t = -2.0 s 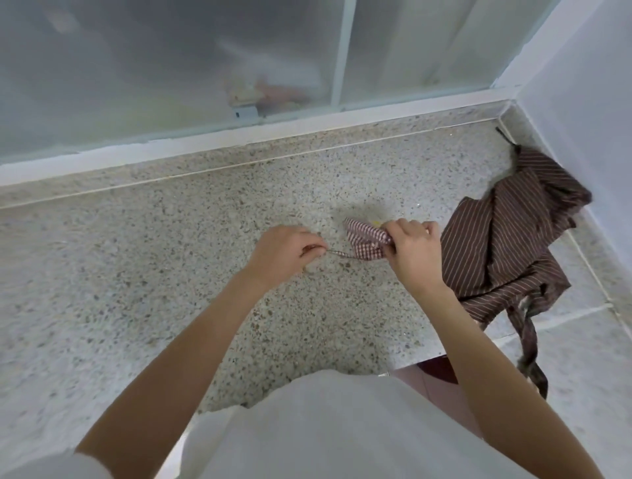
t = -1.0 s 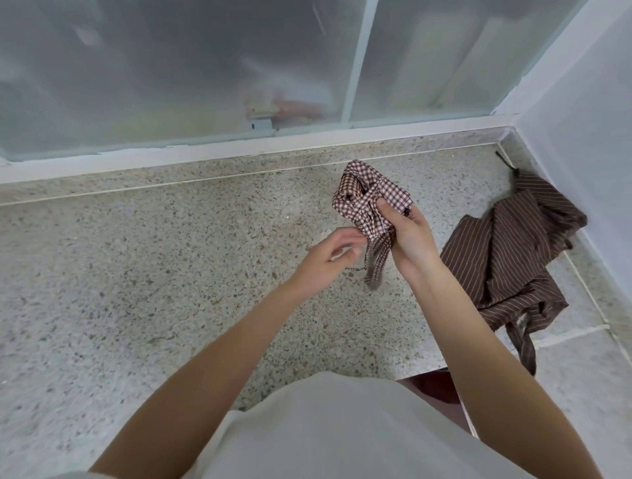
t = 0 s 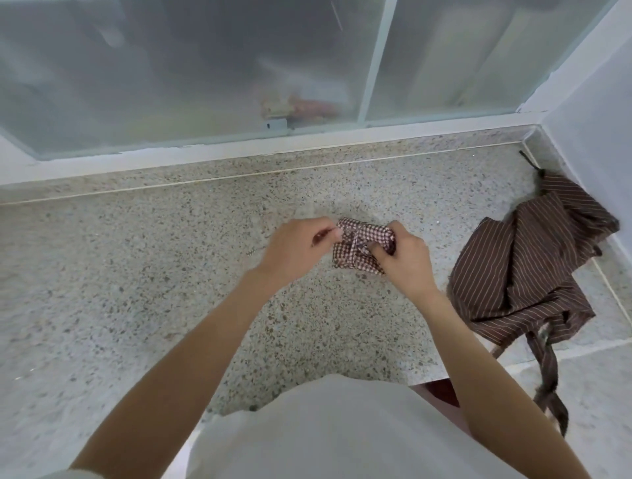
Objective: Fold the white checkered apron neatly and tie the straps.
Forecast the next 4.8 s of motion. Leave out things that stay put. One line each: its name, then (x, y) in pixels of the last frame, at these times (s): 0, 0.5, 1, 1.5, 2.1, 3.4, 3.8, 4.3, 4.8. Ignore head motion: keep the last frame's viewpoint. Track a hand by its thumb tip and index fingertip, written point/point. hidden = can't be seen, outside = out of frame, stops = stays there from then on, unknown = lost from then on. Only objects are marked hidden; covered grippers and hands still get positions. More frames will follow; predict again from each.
white and red checkered apron: (361, 246) (320, 218) (366, 222) (364, 213) (375, 213) (360, 237) (363, 231) (354, 233) (356, 239)
left hand: (340, 230)/(340, 235) (303, 221)/(293, 226) (356, 217)/(345, 213) (349, 234)/(343, 217) (324, 229)/(324, 229) (347, 221)/(354, 216) (354, 221)/(357, 217) (347, 209)/(348, 211) (346, 208)/(336, 217)
right hand: (371, 240)/(382, 236) (328, 221)/(329, 213) (373, 224)/(385, 222) (363, 233)/(359, 227) (361, 233)/(353, 225) (357, 217)/(352, 213) (362, 216)/(358, 214) (350, 223)/(349, 219) (347, 230)/(348, 227)

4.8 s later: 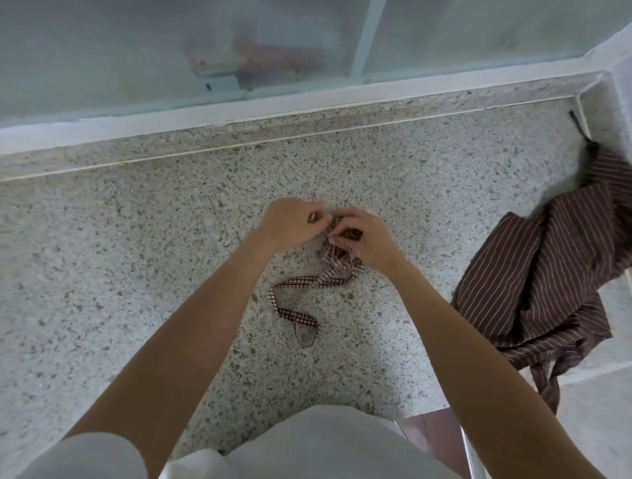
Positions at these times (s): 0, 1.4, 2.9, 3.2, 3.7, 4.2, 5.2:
white and red checkered apron: (342, 255) (332, 265) (330, 293) (333, 292) (331, 292) (343, 291) (355, 291)
left hand: (330, 212)/(316, 223) (335, 225)/(332, 222) (335, 266)/(338, 264) (335, 265)/(337, 270) (333, 269)/(337, 271) (331, 261)/(332, 262) (313, 288)/(309, 268)
right hand: (330, 240)/(332, 237) (339, 233)/(339, 241) (337, 263)/(352, 251) (336, 272)/(341, 270) (338, 275)/(340, 275) (352, 291)/(356, 293) (370, 306)/(359, 280)

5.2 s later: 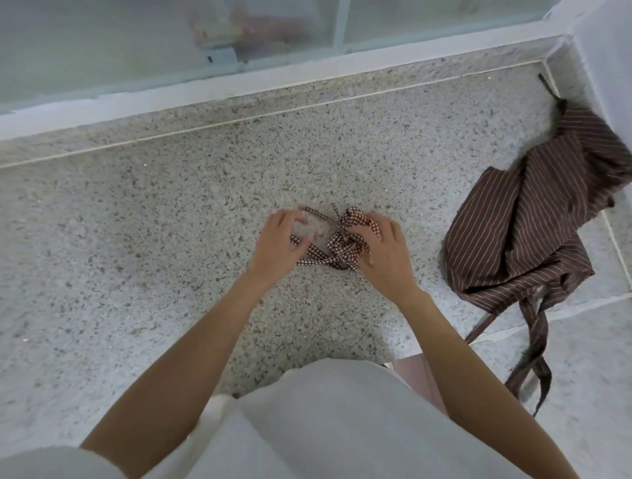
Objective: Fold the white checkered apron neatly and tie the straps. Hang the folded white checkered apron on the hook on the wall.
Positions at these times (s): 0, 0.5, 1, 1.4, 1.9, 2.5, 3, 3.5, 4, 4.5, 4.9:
white and red checkered apron: (351, 238) (341, 237) (342, 248) (339, 250) (382, 285) (441, 330) outside outside outside outside outside
left hand: (312, 237)/(308, 220) (312, 261)/(306, 249) (347, 238)/(336, 224) (334, 244)/(327, 228) (295, 239)/(292, 236) (580, 307)/(615, 280) outside unknown
right hand: (365, 250)/(354, 228) (368, 230)/(373, 225) (375, 241)/(366, 222) (374, 247)/(371, 232) (401, 301)/(415, 283) (587, 293)/(600, 321) outside unknown

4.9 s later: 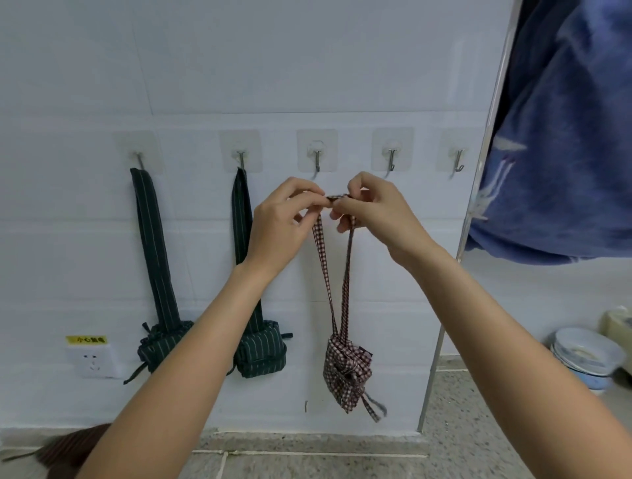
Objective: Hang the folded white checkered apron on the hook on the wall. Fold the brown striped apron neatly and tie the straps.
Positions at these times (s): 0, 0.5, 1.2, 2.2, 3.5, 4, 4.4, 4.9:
white and red checkered apron: (347, 371) (315, 349) (313, 336) (311, 348) stops
brown striped apron: (69, 449) (69, 449) (69, 449) (69, 449) (69, 449) (69, 449) outside outside
left hand: (318, 205)/(327, 204) (313, 164)/(333, 160) (305, 174)/(303, 181) (302, 289)/(290, 280) outside outside outside/(90, 459) outside
right hand: (336, 207)/(356, 202) (351, 178)/(328, 149) (320, 168)/(315, 148) (337, 295)/(335, 283) outside outside/(138, 470) outside/(142, 466) outside

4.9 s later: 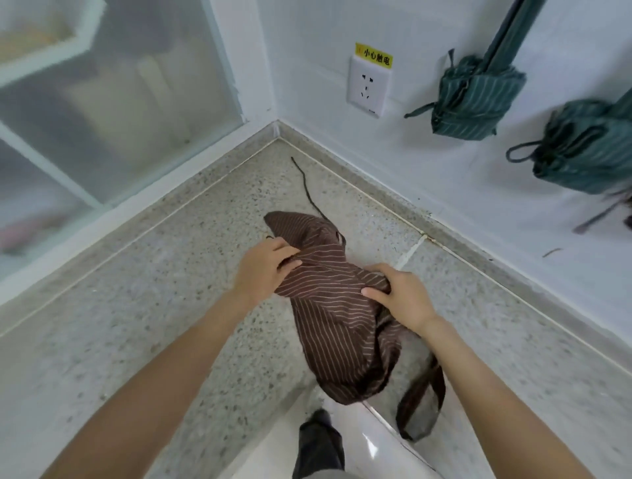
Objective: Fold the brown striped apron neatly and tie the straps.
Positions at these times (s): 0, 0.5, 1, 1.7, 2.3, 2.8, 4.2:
brown striped apron: (338, 301) (323, 478) outside outside outside outside outside
left hand: (299, 261)/(297, 254) outside outside outside outside outside outside
right hand: (360, 288)/(362, 268) (392, 423)/(372, 403) outside outside outside outside outside

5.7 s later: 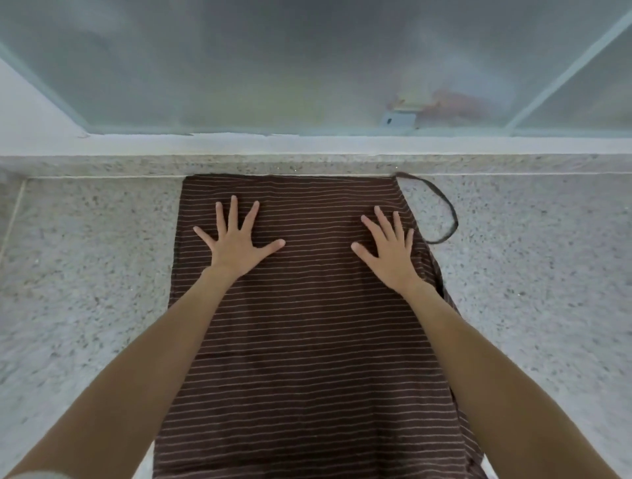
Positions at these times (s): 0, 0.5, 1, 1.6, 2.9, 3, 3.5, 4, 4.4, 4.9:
brown striped apron: (311, 326) (295, 306) (293, 313) (314, 314) (335, 305) (335, 305) (335, 305) (330, 316) (336, 323) (340, 358)
left hand: (284, 241)/(257, 202) (430, 366)/(412, 306) (419, 386)/(408, 315) (483, 366)/(465, 317) (460, 422)/(452, 379) (422, 428)/(415, 401) outside/(286, 444) outside/(307, 470) outside outside
right hand: (353, 243)/(362, 216) (463, 400)/(477, 389) (500, 354)/(497, 354) (539, 364)/(552, 335) (523, 451)/(517, 435) outside/(461, 474) outside/(375, 439) outside outside outside

